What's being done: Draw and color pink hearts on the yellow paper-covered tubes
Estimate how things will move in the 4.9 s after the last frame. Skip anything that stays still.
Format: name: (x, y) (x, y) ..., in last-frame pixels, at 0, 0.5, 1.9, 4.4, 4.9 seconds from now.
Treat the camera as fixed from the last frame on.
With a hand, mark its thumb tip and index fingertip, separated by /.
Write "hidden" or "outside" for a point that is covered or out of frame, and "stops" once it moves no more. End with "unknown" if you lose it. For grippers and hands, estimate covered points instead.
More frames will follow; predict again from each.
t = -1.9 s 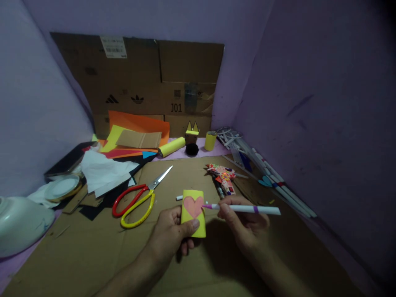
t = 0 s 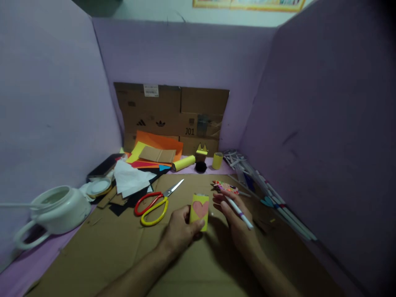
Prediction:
short yellow tube with pink heart: (200, 212) (198, 212) (195, 202) (227, 164) (227, 164)
white marker with pink tip: (236, 208) (212, 193) (218, 195) (250, 151) (252, 167)
left hand: (207, 220)/(203, 217) (205, 221)/(203, 214) (195, 214)/(194, 212) unknown
right hand: (223, 202)/(221, 191) (195, 195)/(200, 187) (201, 199)/(204, 188) (234, 152)/(239, 147) unknown

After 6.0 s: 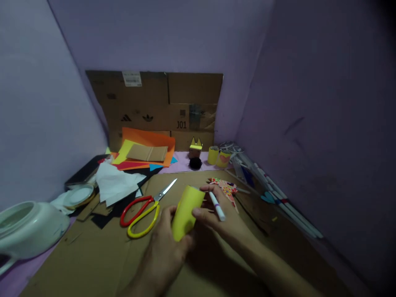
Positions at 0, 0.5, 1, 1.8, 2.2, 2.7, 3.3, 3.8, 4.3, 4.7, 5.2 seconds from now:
white marker with pink tip: (216, 205) (224, 225) (218, 213) (219, 212) (217, 216) (222, 217) (222, 235) (221, 232) (220, 216) (221, 214) (222, 227)
long plain yellow tube: (187, 212) (194, 246) (195, 238) (193, 237) (194, 242) (195, 231) (195, 234) (195, 232) (195, 241) (197, 240) (197, 238)
left hand: (191, 231)/(180, 209) (205, 249)/(202, 236) (209, 248)/(202, 228) (205, 240)/(200, 231) (202, 246)/(203, 231) (201, 239)/(201, 230) (204, 244)/(205, 231) (204, 246)/(204, 232) (204, 244)/(201, 239) (206, 242)/(203, 234) (207, 252)/(208, 230)
right hand: (194, 211)/(202, 193) (197, 231)/(205, 209) (198, 214)/(202, 197) (200, 221)/(200, 199) (204, 221)/(194, 197) (198, 228)/(195, 199) (197, 251)/(192, 222) (196, 254)/(192, 220) (198, 222)/(194, 198) (199, 216)/(198, 194) (201, 268)/(199, 216)

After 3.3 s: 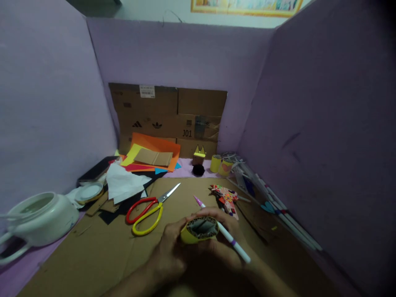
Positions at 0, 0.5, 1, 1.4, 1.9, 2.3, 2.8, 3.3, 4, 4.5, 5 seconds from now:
white marker with pink tip: (223, 230) (223, 228) (222, 216) (223, 215) (223, 224) (226, 220) (235, 216) (234, 210) (230, 207) (240, 204) (255, 210)
long plain yellow tube: (198, 231) (198, 230) (197, 240) (199, 240) (199, 234) (198, 234) (192, 233) (193, 231) (201, 227) (208, 211) (214, 205)
scissors with red and yellow handles: (156, 205) (156, 205) (156, 205) (156, 205) (156, 205) (156, 205) (156, 205) (156, 205) (156, 205) (157, 204) (168, 214)
left hand: (206, 241)/(207, 230) (206, 243)/(206, 231) (206, 240)/(203, 240) (208, 240)/(205, 235) (209, 246)/(210, 228) (204, 250)/(204, 229) (203, 231)/(199, 226) (203, 231)/(200, 226) (185, 213)/(185, 209) (155, 214)/(157, 205) (172, 214)/(173, 208)
right hand: (200, 243)/(196, 218) (200, 246)/(196, 216) (201, 220)/(197, 200) (202, 215)/(201, 197) (204, 258)/(203, 213) (203, 228)/(201, 200) (219, 203)/(211, 202) (216, 205)/(212, 214) (207, 208)/(209, 193) (220, 198)/(220, 190) (228, 196)/(238, 181)

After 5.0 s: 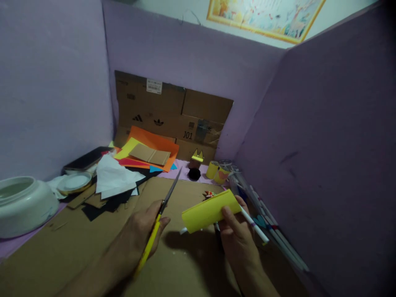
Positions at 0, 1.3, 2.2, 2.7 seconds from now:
white marker with pink tip: (252, 223) (244, 222) (255, 221) (260, 225)
long plain yellow tube: (210, 212) (219, 212) (227, 208) (228, 210)
scissors with red and yellow handles: (159, 216) (169, 223) (176, 232) (175, 234)
left hand: (164, 217)/(166, 211) (169, 228)/(175, 213) (158, 245)/(180, 223) (160, 243)/(180, 224)
right hand: (226, 205)/(236, 190) (208, 210)/(210, 208) (216, 209)/(215, 206) (215, 209)/(221, 207)

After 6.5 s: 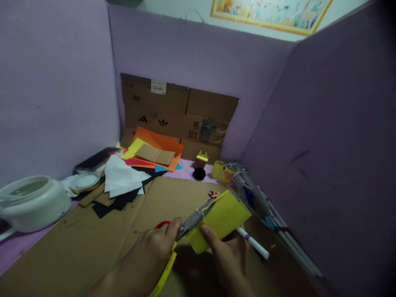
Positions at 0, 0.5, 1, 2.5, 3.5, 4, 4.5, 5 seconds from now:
white marker with pink tip: (250, 240) (244, 243) (243, 241) (236, 244) (235, 243) (233, 242) (232, 240) (231, 238)
long plain yellow tube: (219, 221) (210, 225) (210, 226) (208, 228) (206, 229) stops
thin yellow paper strip: (202, 214) (196, 215) (197, 213) (195, 211) (190, 215) (192, 213) (193, 216) (193, 216)
right hand: (203, 223)/(212, 207) (194, 230)/(201, 213) (195, 230)/(199, 219) (189, 234)/(192, 216) (189, 234)/(193, 222) (189, 232)/(194, 217) (189, 232)/(194, 219) (189, 231)/(195, 224)

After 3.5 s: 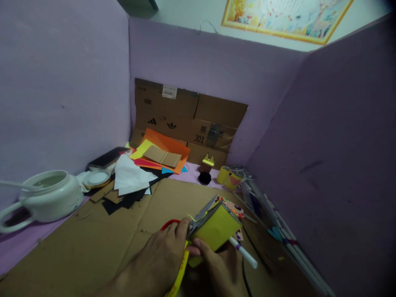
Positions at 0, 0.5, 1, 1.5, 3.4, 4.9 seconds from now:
white marker with pink tip: (242, 251) (240, 249) (239, 247) (238, 245) hidden (141, 296)
long plain yellow tube: (213, 233) (212, 232) (211, 233) (210, 232) (167, 192) hidden
scissors with red and yellow handles: (189, 231) (188, 230) (187, 230) (186, 230) (149, 204) (149, 204)
thin yellow paper strip: (197, 218) (199, 217) (200, 220) (200, 220) (193, 261) hidden
left hand: (180, 242)/(189, 223) (182, 239)/(187, 220) (178, 238)/(186, 222) (177, 239)/(186, 223) (165, 206)/(154, 190) unknown

